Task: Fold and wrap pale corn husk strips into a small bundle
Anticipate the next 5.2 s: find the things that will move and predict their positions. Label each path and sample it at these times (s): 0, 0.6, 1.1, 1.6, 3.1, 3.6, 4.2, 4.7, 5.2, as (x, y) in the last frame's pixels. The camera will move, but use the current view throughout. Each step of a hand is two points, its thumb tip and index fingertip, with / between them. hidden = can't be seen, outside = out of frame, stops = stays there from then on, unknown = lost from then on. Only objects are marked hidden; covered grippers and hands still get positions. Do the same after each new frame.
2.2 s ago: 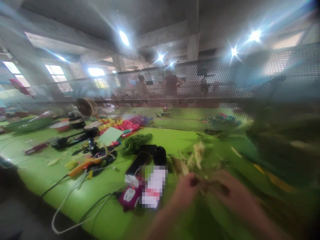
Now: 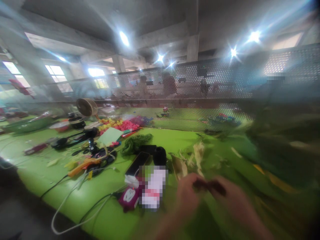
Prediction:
small pale corn husk bundle: (206, 185) (205, 182) (205, 180) (207, 182) (205, 184) (203, 184) (200, 178) stops
right hand: (210, 186)/(209, 190) (209, 187)/(205, 188) (210, 185)/(206, 186) (212, 186)/(210, 188) (213, 182)/(210, 181) (213, 184)/(208, 183) (215, 183)/(216, 189) (212, 180)/(215, 188) (212, 178)/(215, 185)

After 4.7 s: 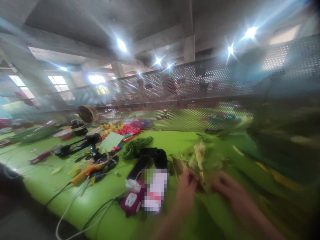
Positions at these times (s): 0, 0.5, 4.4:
left hand: (198, 177)/(196, 179) (201, 179)/(200, 181) (206, 188)/(204, 180)
right hand: (212, 180)/(216, 188) (213, 178)/(216, 186) (234, 196)/(229, 191)

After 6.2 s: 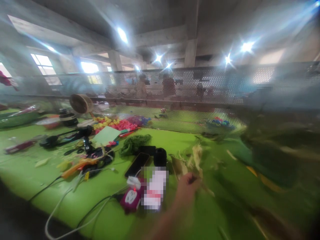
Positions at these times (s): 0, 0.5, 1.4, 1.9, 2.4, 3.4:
small pale corn husk bundle: (203, 185) (202, 184) (206, 186) (206, 183) (208, 183) (210, 184)
left hand: (204, 178)/(201, 182) (205, 183)/(204, 185) (209, 189)/(208, 189) (206, 186)/(204, 179) (209, 190)/(205, 184) (207, 186)/(205, 185)

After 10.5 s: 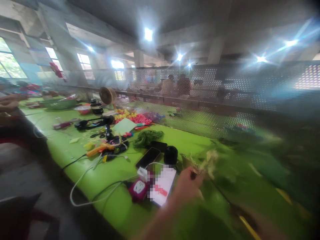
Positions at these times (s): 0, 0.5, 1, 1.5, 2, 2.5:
small pale corn husk bundle: (199, 181) (201, 178) (216, 192) (222, 193) (224, 197) (223, 196)
left hand: (202, 175)/(200, 179) (201, 177)/(203, 175) (213, 195)/(213, 197) (223, 198)/(221, 197) (224, 198)/(222, 197) (221, 197)/(220, 197)

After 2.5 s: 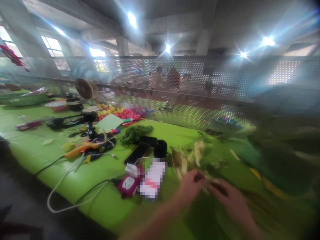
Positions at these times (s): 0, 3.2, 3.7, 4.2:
left hand: (206, 182)/(206, 182) (204, 180)/(205, 181) (203, 176)/(203, 181) (206, 179)/(204, 174)

